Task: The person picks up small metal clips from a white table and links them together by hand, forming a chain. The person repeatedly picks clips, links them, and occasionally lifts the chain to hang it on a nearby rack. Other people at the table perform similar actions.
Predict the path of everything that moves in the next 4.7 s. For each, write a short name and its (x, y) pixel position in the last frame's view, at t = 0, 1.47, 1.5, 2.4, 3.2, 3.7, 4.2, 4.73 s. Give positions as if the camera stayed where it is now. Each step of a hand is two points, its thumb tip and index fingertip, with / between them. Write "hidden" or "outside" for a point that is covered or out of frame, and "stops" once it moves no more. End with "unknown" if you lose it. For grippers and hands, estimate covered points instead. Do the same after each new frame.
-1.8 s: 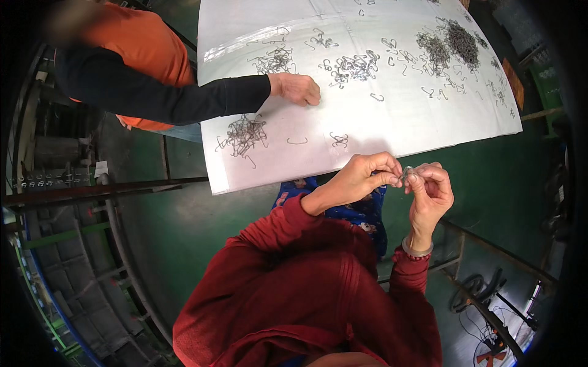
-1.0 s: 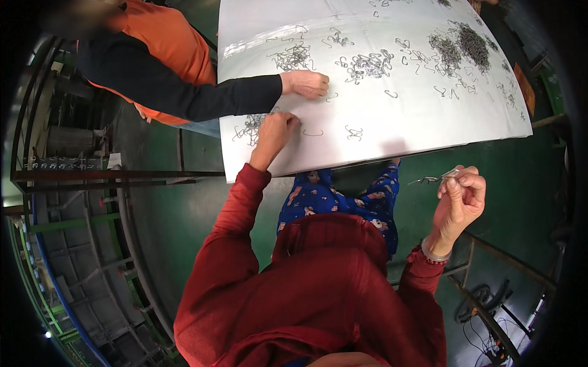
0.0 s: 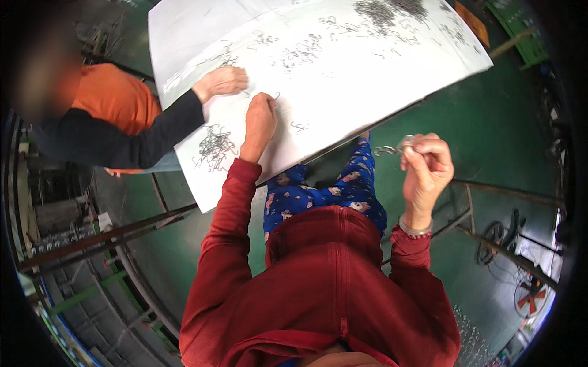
chain of linked metal clips: (390, 149) (360, 149) (359, 149) (354, 146) (363, 153) (372, 159) (365, 148) (370, 162)
flat metal clip: hidden (328, 84) (328, 86) (365, 140) hidden hidden hidden hidden
left hand: (274, 100)/(270, 92) (353, 154)/(355, 146) (353, 153)/(354, 145) (319, 133)/(309, 105) (243, 116)/(243, 114) (260, 95)/(259, 94) (359, 152)/(357, 147) (364, 160)/(363, 157)
right hand: (406, 151)/(418, 149) (340, 83)/(340, 80) (341, 85)/(341, 82) (376, 145)/(378, 144) (400, 149)/(400, 146) (390, 156)/(392, 152) (365, 158)/(365, 157) (358, 94)/(355, 85)

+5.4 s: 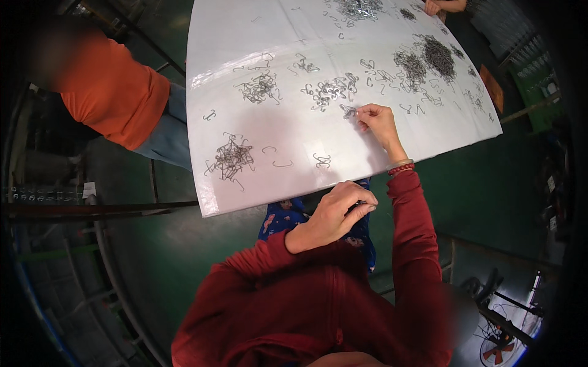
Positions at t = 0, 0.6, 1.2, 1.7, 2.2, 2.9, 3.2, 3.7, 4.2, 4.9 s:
chain of linked metal clips: (370, 206) (380, 213) (376, 205) (383, 195) (367, 195) (375, 195) (375, 192) (379, 195) (372, 195) (372, 190)
flat metal clip: (350, 111) (377, 135) (391, 180) (388, 194) (383, 193) hidden hidden hidden hidden hidden
flat metal clip: hidden hidden hidden hidden hidden hidden hidden hidden (371, 132) (386, 186)
left hand: (371, 208)/(371, 203) (375, 212)/(376, 209) (372, 206)/(373, 201) (376, 200)/(378, 194) (289, 117)/(293, 112) (353, 181)/(354, 178) (372, 189)/(373, 183) (373, 195)/(373, 189) (371, 195)/(368, 190) (356, 182)/(357, 164)
right hand: (357, 114)/(357, 114) (377, 134)/(379, 133) (397, 186)/(395, 179) (385, 199)/(390, 199) (380, 200)/(387, 199) (377, 199)/(382, 198) (370, 199)/(374, 198) (364, 129)/(361, 122) (378, 135)/(375, 134) (389, 187)/(389, 187)

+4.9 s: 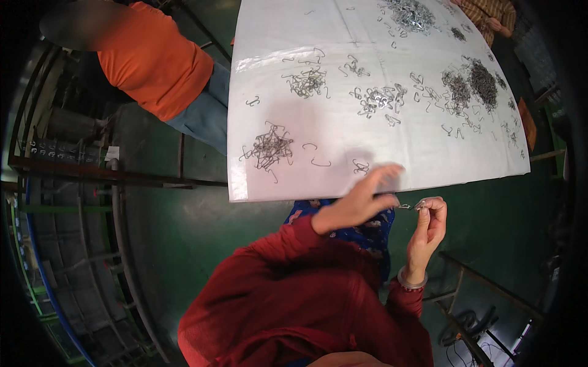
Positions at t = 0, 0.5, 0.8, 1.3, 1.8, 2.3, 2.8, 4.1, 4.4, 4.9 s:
chain of linked metal clips: (406, 206) (399, 207) (407, 204) (416, 209) (411, 216) (413, 204) (416, 203) (400, 214) (405, 212) (426, 205)
flat metal clip: hidden hidden hidden hidden (390, 119) (431, 199) (419, 204) (423, 208) (424, 205) hidden
left hand: (391, 195)/(395, 178) (334, 94)/(332, 93) (400, 174)/(401, 171) (416, 205)/(418, 201) (408, 216)/(411, 212) (408, 207)/(411, 200) (408, 201)/(410, 196) (322, 87)/(321, 87) (394, 153)/(395, 150) (425, 201)/(429, 199)
right hand: (423, 207)/(422, 207) (418, 212)/(419, 212) (414, 210)/(415, 210) (413, 213)/(414, 211) (392, 122)/(391, 112) (430, 207)/(439, 199) (420, 208)/(433, 201) (423, 215)/(438, 212) (424, 212)/(439, 210) (421, 211)/(435, 208)

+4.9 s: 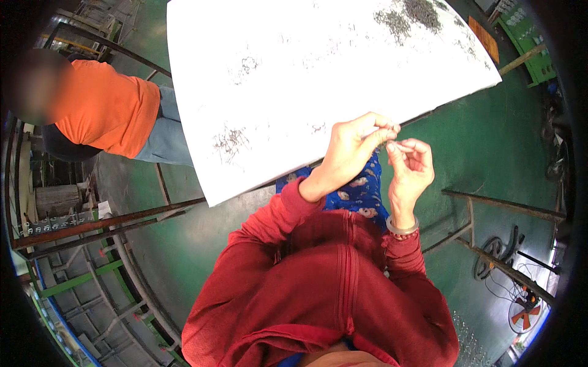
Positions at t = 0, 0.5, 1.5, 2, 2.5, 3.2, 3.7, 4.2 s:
chain of linked metal clips: (390, 139) (386, 155) (384, 135) (363, 146) (374, 146) (376, 144) (375, 146) (385, 136)
flat metal clip: hidden (335, 75) (387, 131) (387, 133) (394, 130) (397, 132) (387, 137) hidden
left hand: (386, 134)/(390, 132) (381, 153)/(383, 149) (381, 142)/(381, 137) (275, 74)/(277, 70) (273, 77)/(273, 74) (287, 85)/(284, 83) (367, 116)/(367, 119) (382, 137)/(381, 131)
right hand: (389, 147)/(403, 140) (345, 73)/(343, 67) (399, 126)/(395, 123) (402, 129)/(383, 118) (402, 126)/(400, 114) (405, 128)/(403, 116) (395, 132)/(394, 123) (388, 139)/(386, 127)

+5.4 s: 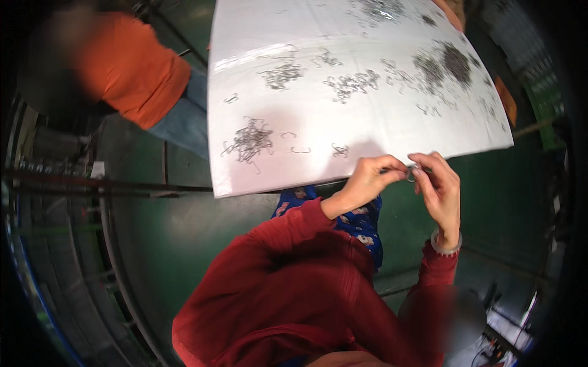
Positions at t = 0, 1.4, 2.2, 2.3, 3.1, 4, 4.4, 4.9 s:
chain of linked metal clips: (409, 173) (387, 176) (430, 183) (435, 185) (485, 345) outside outside outside
left hand: (401, 175)/(403, 172) (305, 74)/(303, 73) (437, 173)/(439, 166) (444, 175)/(446, 168) (522, 273)/(537, 253) (398, 175)/(406, 171) (397, 173)/(404, 170) (400, 178)/(406, 174)
right hand: (418, 169)/(412, 159) (416, 176)/(417, 171) (435, 184)/(438, 175) (442, 188)/(445, 179) unknown

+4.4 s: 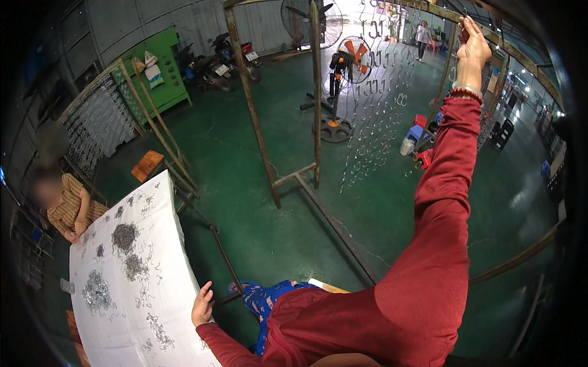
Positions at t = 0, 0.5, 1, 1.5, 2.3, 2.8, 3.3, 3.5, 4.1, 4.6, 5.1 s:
thin wire hook: hidden hidden hidden outside (174, 364) (179, 366) (179, 354) (184, 347) (184, 333) (194, 354) (193, 353)
flat metal clip: hidden hidden hidden hidden hidden (174, 331) (182, 319) (182, 319) (188, 328) (197, 352) (196, 353)
left hand: (211, 291)/(210, 282) (212, 291)/(211, 282) (214, 286)/(215, 280) outside (175, 364)/(177, 363) outside (182, 355)/(184, 355) (185, 348)/(187, 348) (186, 334)/(187, 334) (196, 357)/(196, 357) (196, 355)/(195, 355)
right hand: (462, 18)/(464, 17) (461, 19)/(463, 18) (286, 126)/(284, 108) (150, 224)/(142, 224) (173, 332)/(171, 331) (175, 329)/(175, 329) (183, 315)/(174, 315) (185, 314)/(172, 314) (189, 326)/(179, 322) (190, 333)/(183, 331) (183, 334)/(182, 333)

